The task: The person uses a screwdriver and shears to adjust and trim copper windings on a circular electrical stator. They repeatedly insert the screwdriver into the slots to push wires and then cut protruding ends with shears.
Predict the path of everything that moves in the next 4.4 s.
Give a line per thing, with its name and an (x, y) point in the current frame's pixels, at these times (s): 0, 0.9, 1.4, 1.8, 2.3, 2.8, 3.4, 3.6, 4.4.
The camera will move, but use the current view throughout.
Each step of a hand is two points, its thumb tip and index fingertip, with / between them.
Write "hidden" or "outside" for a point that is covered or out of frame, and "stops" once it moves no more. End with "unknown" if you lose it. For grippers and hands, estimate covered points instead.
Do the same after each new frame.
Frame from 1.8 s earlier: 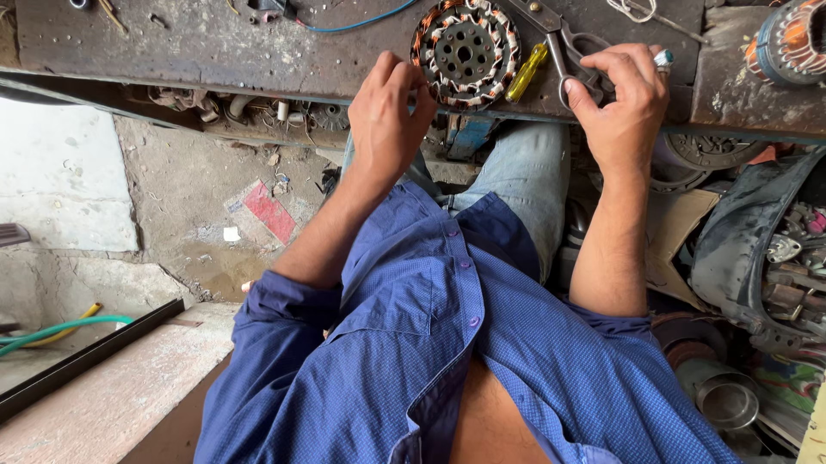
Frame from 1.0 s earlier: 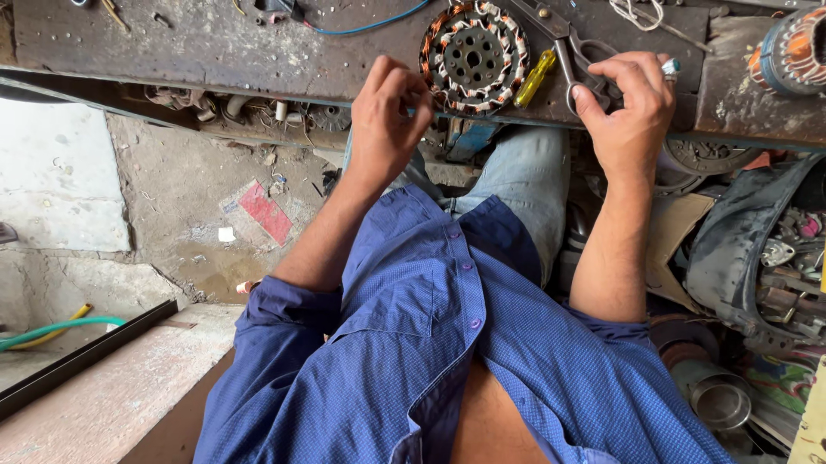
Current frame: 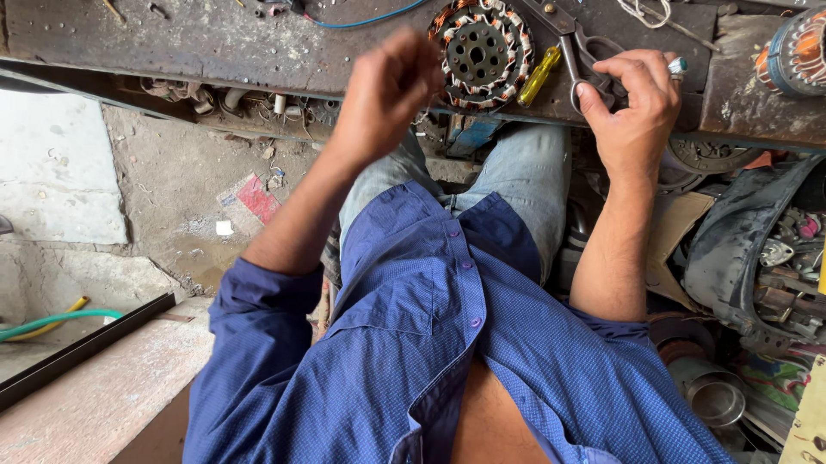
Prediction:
long white binding string: hidden hidden hidden hidden hidden (392, 127) (306, 74) (306, 74) (264, 73)
left hand: (437, 72)/(428, 47) (435, 114)/(426, 84) (436, 88)/(431, 82) (436, 121)/(433, 116) (440, 93)/(439, 87) (347, 43)/(352, 43) (415, 140)/(398, 116) (432, 119)/(423, 98) (340, 16)/(342, 11)

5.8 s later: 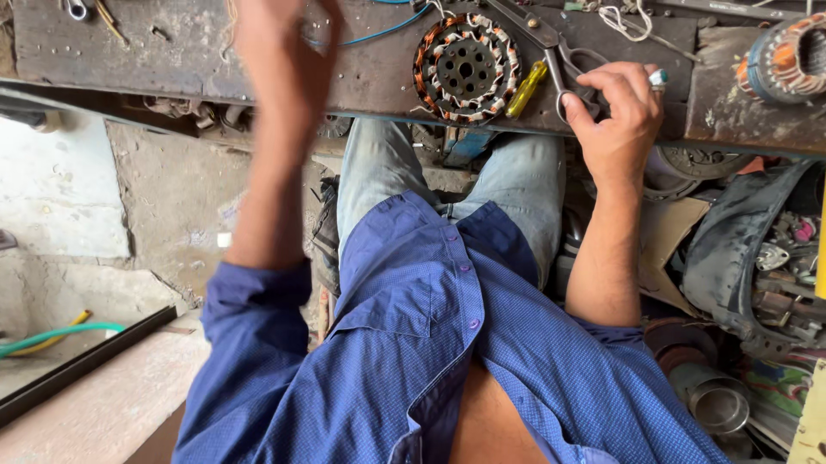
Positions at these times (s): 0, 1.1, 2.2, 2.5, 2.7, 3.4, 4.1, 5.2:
large metal shears: (550, 46) (550, 46) (550, 46) (550, 46) (550, 46) (550, 46) (550, 46) (610, 56)
long white binding string: (231, 34) (216, 68) stops
left hand: (321, 13)/outside (427, 126)/(424, 116) (447, 115)/(441, 111) (451, 107)/(439, 103) (448, 112)/(441, 105) (450, 124)/(449, 101) (434, 115)/(437, 101) (436, 122)/(437, 112)
right hand: (571, 101)/(585, 87) (574, 101)/(590, 88) (575, 102)/(589, 89) (576, 102)/(592, 84) (575, 101)/(591, 89) (577, 101)/(593, 88) (576, 101)/(591, 82) (630, 106)/(660, 89)

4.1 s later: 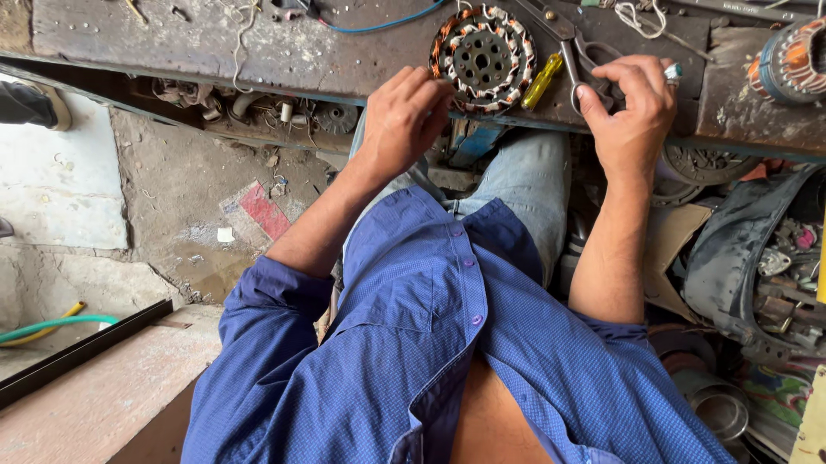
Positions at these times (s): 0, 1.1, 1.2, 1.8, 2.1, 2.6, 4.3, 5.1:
round stator with copper windings: (481, 59) (481, 59) (481, 59) (481, 59) (481, 59) (481, 59) (485, 59) (461, 76)
large metal shears: (565, 39) (619, 50) (658, 52) (510, 196) (511, 189) (505, 193) (632, 86) (645, 84)
left hand: (446, 102)/(450, 86) (448, 108)/(450, 97) (438, 102)/(438, 94) (443, 117)/(444, 106) (465, 178)/(457, 175) (415, 81)/(393, 59) (498, 81)/(484, 4) (470, 86)/(449, 9)
right hand: (584, 94)/(600, 75) (638, 100)/(668, 83) (661, 105)/(696, 91) (533, 246)/(535, 221) (540, 247)/(536, 223) (549, 245)/(531, 235) (612, 138)/(645, 117) (606, 145)/(638, 133)

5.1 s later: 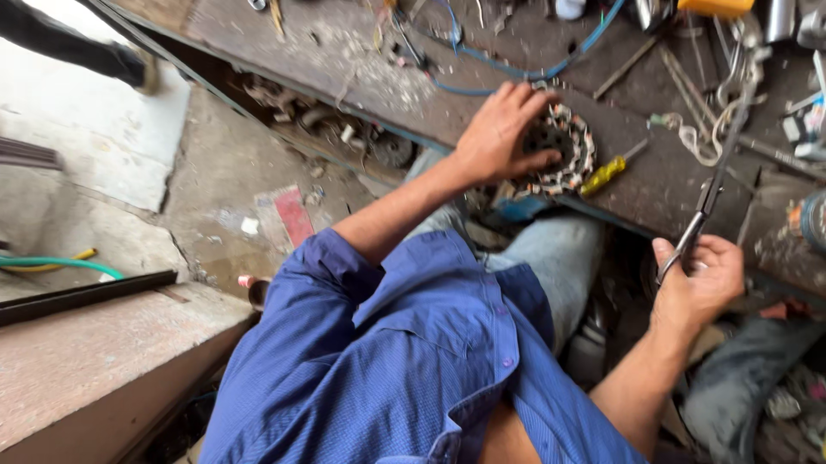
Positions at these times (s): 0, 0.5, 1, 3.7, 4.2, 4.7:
round stator with copper windings: (549, 148) (565, 153) (567, 150) hidden hidden (565, 145)
large metal shears: (709, 200) (557, 281) (577, 279) (600, 274) (601, 269) (640, 227)
left hand: (555, 159)/(558, 94) (570, 137)/(559, 118) (572, 138)/(554, 122) unknown
right hand: (661, 242)/(692, 241) (548, 345)/(570, 313) (586, 348)/(586, 316) (610, 322)/(622, 308) (601, 329)/(618, 307) (633, 270)/(646, 268)

